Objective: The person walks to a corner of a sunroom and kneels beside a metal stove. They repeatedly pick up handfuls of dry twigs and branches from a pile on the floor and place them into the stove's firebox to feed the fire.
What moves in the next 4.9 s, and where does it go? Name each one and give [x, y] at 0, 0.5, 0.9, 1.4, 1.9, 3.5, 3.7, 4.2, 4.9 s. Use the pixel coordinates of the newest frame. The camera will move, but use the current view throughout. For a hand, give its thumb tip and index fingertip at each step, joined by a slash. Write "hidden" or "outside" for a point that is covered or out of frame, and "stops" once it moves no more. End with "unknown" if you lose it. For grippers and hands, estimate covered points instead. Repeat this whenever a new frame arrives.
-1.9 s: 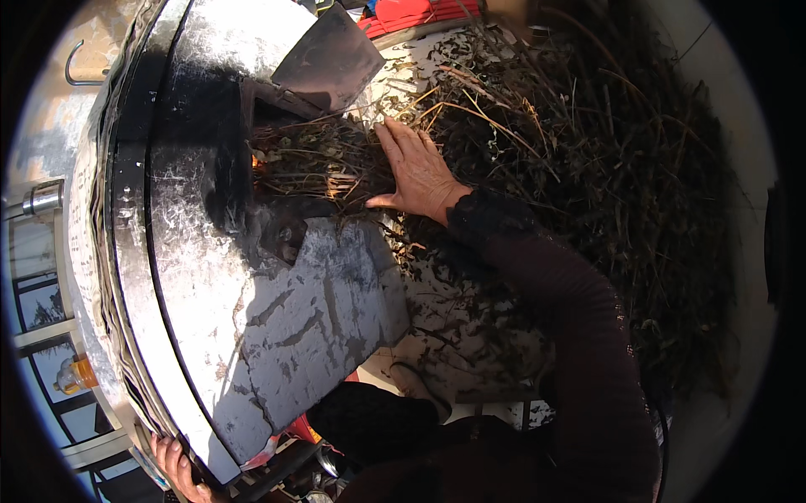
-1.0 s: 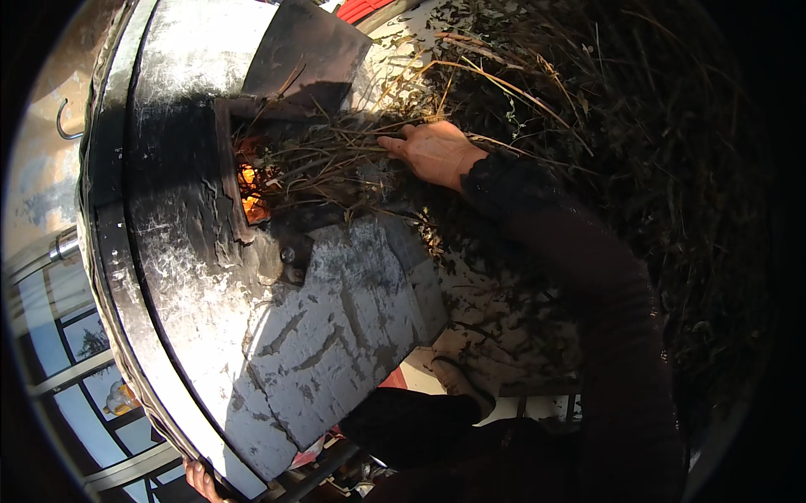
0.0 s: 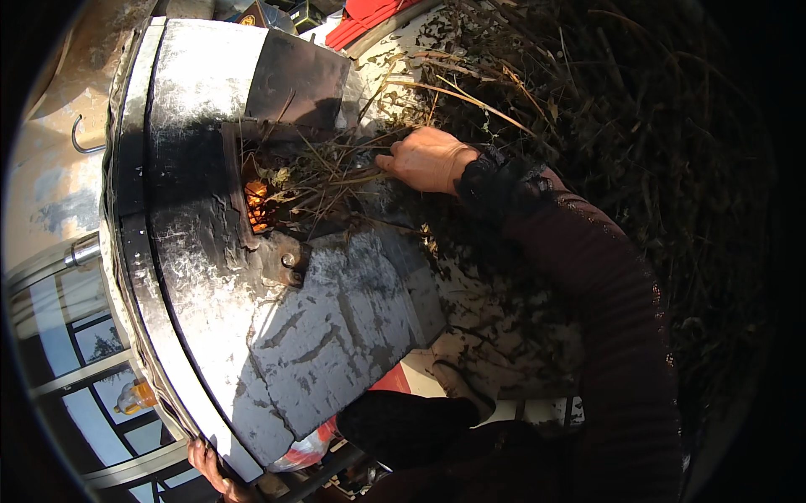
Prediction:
bunch of leafy dry twigs: [322, 180] [332, 197] stops
left hand: [226, 482]/[205, 446] [228, 485]/[208, 450] [226, 480]/[209, 445] [225, 480]/[211, 443] [226, 475]/[214, 442] [436, 410]/[435, 390] [408, 382]/[418, 353] [359, 390]/[380, 358] [323, 354]/[347, 269]
right hand: [397, 165]/[389, 161] [397, 173]/[387, 142] [435, 147]/[442, 133] [540, 238]/[540, 237] [530, 259]/[526, 257] [693, 205]/[706, 195] [688, 206]/[703, 205] [696, 205]/[709, 202] [738, 307]/[749, 292]

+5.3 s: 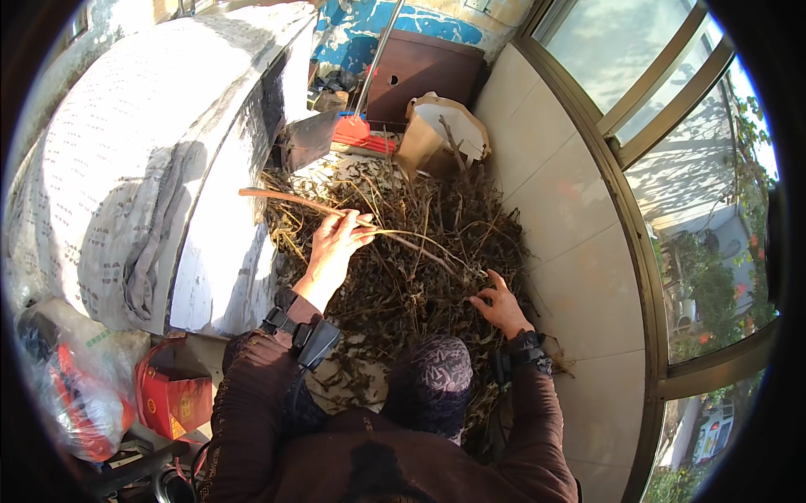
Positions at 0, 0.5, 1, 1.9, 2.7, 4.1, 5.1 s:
long reddish-brown stick: [359, 221] [360, 222] [376, 233] [343, 223] [385, 181] [314, 183] [315, 199]
thin yellowish forked twig: [426, 240] [419, 239] [463, 132] [334, 217] [371, 182] [301, 190] hidden
left hand: [351, 214]/[360, 214] [361, 223]/[370, 223] [394, 244]/[397, 238] [362, 219]/[376, 224] [340, 239]/[354, 237] [312, 244]/[341, 241] [298, 249]/[313, 245]
right hand: [471, 298]/[481, 290] [415, 252]/[410, 237] [461, 149]/[441, 160] [417, 269]/[418, 255] [421, 213]/[426, 213] [330, 202]/[332, 200] [387, 198]/[393, 191]

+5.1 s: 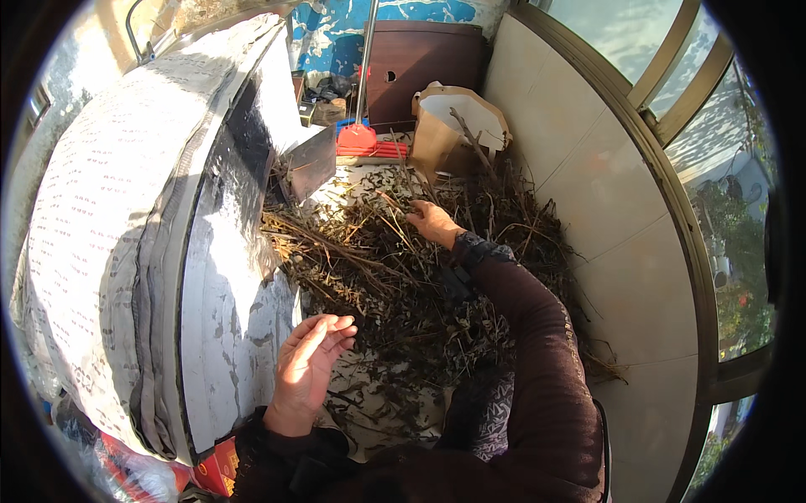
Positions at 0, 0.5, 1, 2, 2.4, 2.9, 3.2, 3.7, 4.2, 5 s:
knobby pale branch: hidden [496, 259] [520, 133] [365, 293] [406, 228] [315, 215] [279, 231] hidden hidden hidden
thin bent brown stems: [516, 228] [516, 228] [516, 228] [516, 228] hidden hidden hidden [508, 231] [504, 225] [388, 272]
left hand: [315, 325]/[332, 315] [356, 320]/[368, 314] [357, 319]/[365, 307] [307, 290]/[331, 287] [308, 300]/[317, 289] [302, 310]/[318, 296] [293, 307]/[313, 296] [324, 315]/[331, 310] [336, 307]/[345, 302] [363, 303]/[367, 290]
right hand: [409, 217]/[415, 205] [497, 269]/[501, 268] [544, 176]/[537, 170] [490, 290]/[482, 286] [485, 250]/[481, 244] [362, 216]/[361, 212] [288, 244]/[286, 233] [508, 234]/[516, 226] [497, 239]/[495, 245] [408, 245]/[396, 263]

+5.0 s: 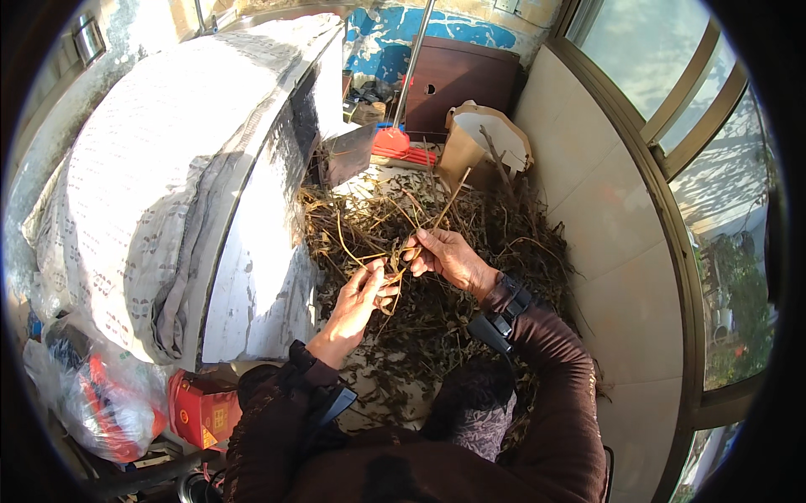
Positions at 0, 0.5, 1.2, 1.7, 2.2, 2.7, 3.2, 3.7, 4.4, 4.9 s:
thin bent brown stems: [405, 249] [415, 280] [398, 253] [347, 210] [318, 199] hidden hidden hidden hidden hidden
long curved yellow stem: hidden hidden hidden hidden hidden hidden hidden hidden [601, 218] [639, 272]
left hand: [379, 271]/[384, 264] [364, 268]/[377, 271] [357, 263]/[348, 254] [361, 275]/[366, 272] [345, 271]/[349, 265] [367, 283]/[374, 278] [385, 282]/[389, 279] [378, 282]/[383, 280] [358, 275]/[364, 272] [350, 273]/[357, 269]
right hand: [426, 228]/[413, 243] [468, 258]/[456, 247] [472, 257]/[468, 250] [378, 213]/[383, 214] [332, 196]/[331, 188] [524, 286]/[525, 285] [539, 288]/[560, 282] [545, 291]/[562, 288] [598, 268]/[619, 262] [586, 249]/[610, 238]

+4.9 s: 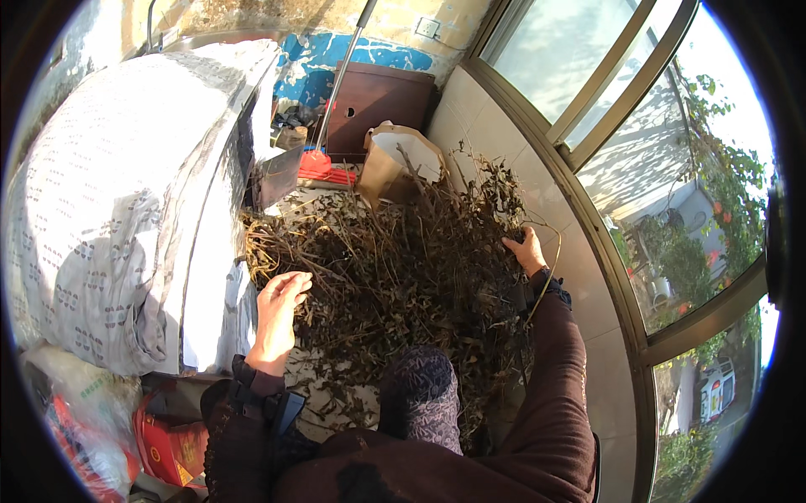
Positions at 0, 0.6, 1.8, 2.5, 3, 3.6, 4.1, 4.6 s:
long curved yellow stem: [557, 251] [449, 321] [428, 293] [366, 264] [401, 166] [333, 214] [254, 223] hidden
left hand: [299, 277]/[303, 274] [306, 277]/[309, 275] [411, 282]/[424, 281] [362, 256]/[381, 255] [364, 307]/[375, 306] [334, 298]/[347, 290] [308, 290]/[323, 282] [297, 283]/[307, 284]
right hand: [504, 239]/[525, 227] [448, 300]/[454, 275] [389, 268]/[395, 269] [425, 290]/[424, 283] [432, 226]/[428, 231] [334, 246]/[329, 252] [257, 235]/[260, 238] [407, 237]/[413, 229]

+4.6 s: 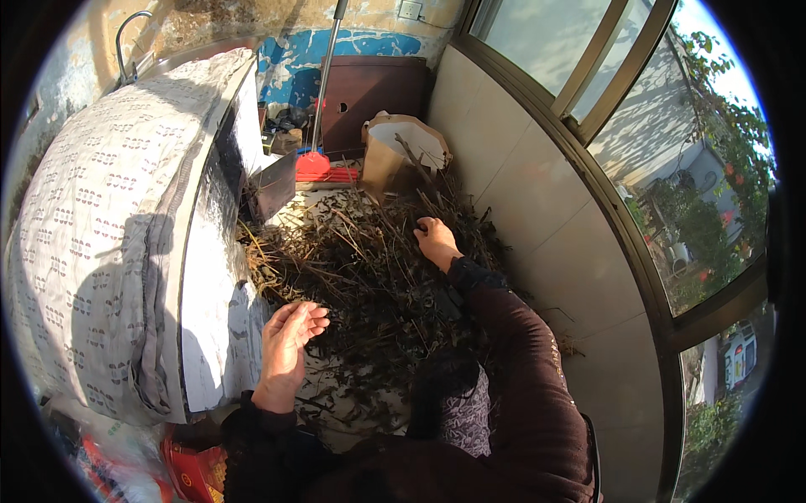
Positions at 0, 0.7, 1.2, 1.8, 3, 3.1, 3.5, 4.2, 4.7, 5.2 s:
brown stick with dangling leaves: [426, 220] [544, 172] [572, 101] [339, 215] hidden hidden hidden hidden hidden hidden
bundle of dry stalks and leaves: hidden hidden hidden hidden [470, 232] [470, 232] [465, 240] [481, 213] [517, 147] [535, 59]
curved gray-brown branch: hidden hidden hidden hidden hidden hidden hidden hidden [413, 222] [443, 291]
left hand: [300, 306]/[310, 304] [307, 301]/[313, 301] [319, 298]/[327, 297] [316, 302]/[326, 301] [307, 310]/[316, 308] [311, 310]/[319, 308] [326, 305]/[332, 304] [324, 302]/[329, 301] [375, 283]/[370, 261] [372, 295]/[366, 274]
right hand: [415, 234]/[421, 225] [550, 217]/[548, 226] [583, 144]/[581, 143] [380, 222]/[379, 216] [433, 236]/[436, 229] [471, 242]/[477, 236] [446, 271]/[469, 243] [488, 251]/[504, 224] [514, 181]/[523, 151] [538, 84]/[547, 55]

